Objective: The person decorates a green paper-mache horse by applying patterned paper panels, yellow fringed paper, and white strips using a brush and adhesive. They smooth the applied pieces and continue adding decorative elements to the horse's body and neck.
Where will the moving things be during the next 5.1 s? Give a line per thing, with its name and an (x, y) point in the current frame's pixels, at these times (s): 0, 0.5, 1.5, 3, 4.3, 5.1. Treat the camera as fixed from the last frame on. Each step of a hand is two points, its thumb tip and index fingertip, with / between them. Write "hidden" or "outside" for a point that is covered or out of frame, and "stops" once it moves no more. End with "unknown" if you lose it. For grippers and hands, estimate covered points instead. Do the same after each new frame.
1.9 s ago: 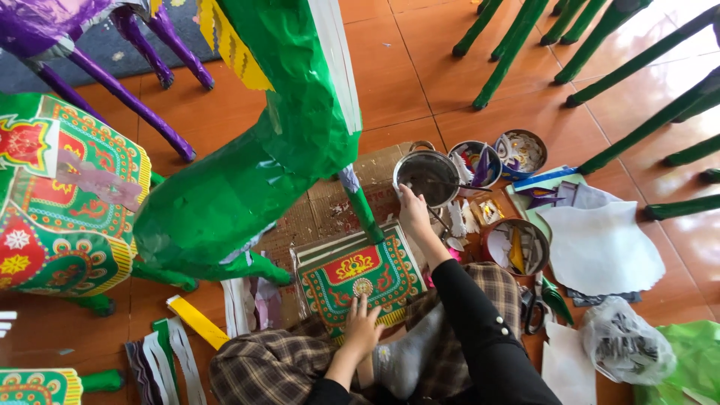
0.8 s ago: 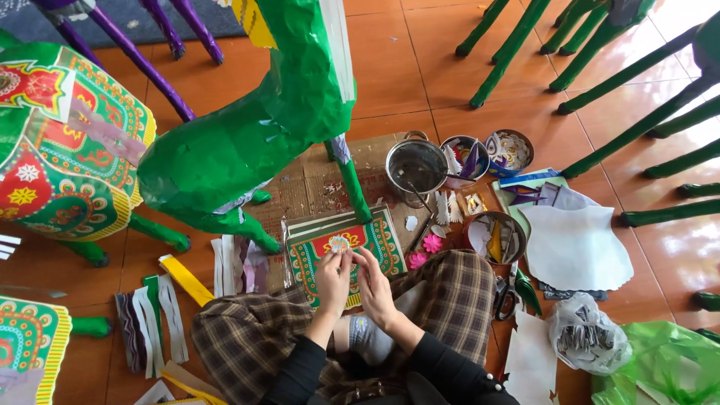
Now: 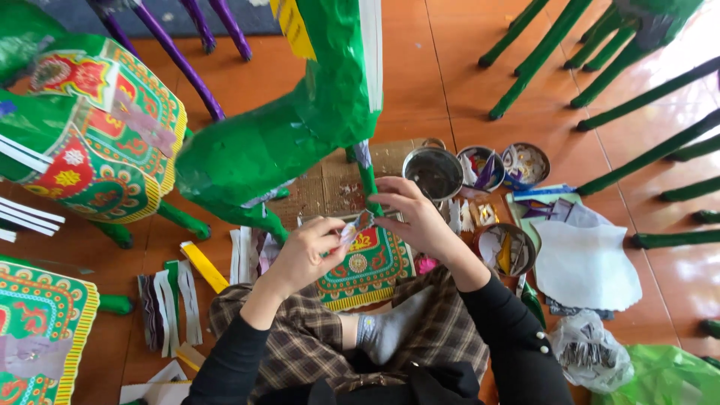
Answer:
small colorful paper cutout: (356, 226) (337, 172) outside outside hidden hidden
left hand: (348, 243)/(343, 250) (332, 193)/(318, 196) outside outside (338, 278)/(340, 266) (352, 287)/(348, 269)
right hand: (374, 222)/(369, 201) (353, 175)/(357, 169) outside outside (370, 268)/(357, 254) (377, 267)/(355, 260)

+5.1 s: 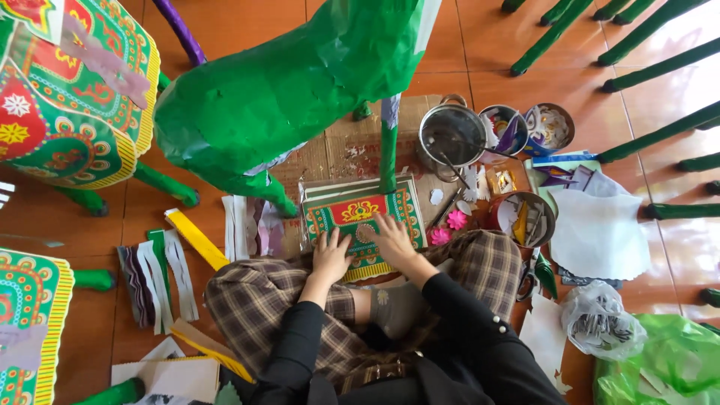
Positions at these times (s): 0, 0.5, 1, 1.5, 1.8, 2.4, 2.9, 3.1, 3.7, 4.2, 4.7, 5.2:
mauve scalloped paper strip: (270, 228) (270, 228) (266, 226) (263, 224) (246, 220) (334, 216) (353, 230) (350, 243) (342, 242) (341, 225) (356, 221) (362, 227)
left hand: (353, 257)/(349, 237) (239, 221)/(238, 223) (257, 215)/(250, 214) (253, 213)/(250, 214) (235, 222)/(231, 223) (341, 236)/(340, 233) (345, 219)/(340, 215) (341, 218)/(337, 213) (325, 209)/(330, 206) (321, 183)/(333, 184) (332, 186)/(334, 180) (370, 221)/(365, 197)
right hand: (383, 236)/(359, 229) (365, 248)/(351, 239) (362, 250)/(355, 239) (358, 248)/(351, 240) (356, 248)/(350, 241) (347, 256)/(342, 230) (361, 240)/(355, 237) (358, 247)/(355, 247) (355, 251)/(354, 253) (356, 238)/(351, 233) (362, 231)/(362, 228) (367, 240)/(371, 235)

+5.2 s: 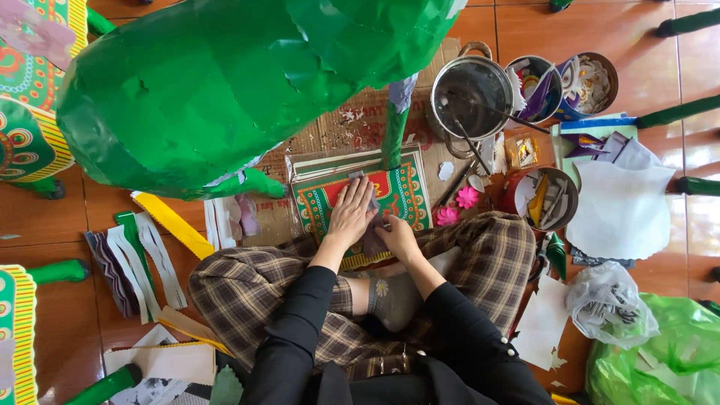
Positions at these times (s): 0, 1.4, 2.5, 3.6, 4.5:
left hand: (377, 210)/(372, 182) (383, 275)/(387, 265) (360, 263)/(371, 257) (311, 231)/(284, 226) (307, 225)/(300, 218)
right hand: (373, 228)/(377, 220) (374, 211)/(366, 182) (389, 232)/(381, 229) (370, 237)/(371, 234) (367, 239)/(363, 235)

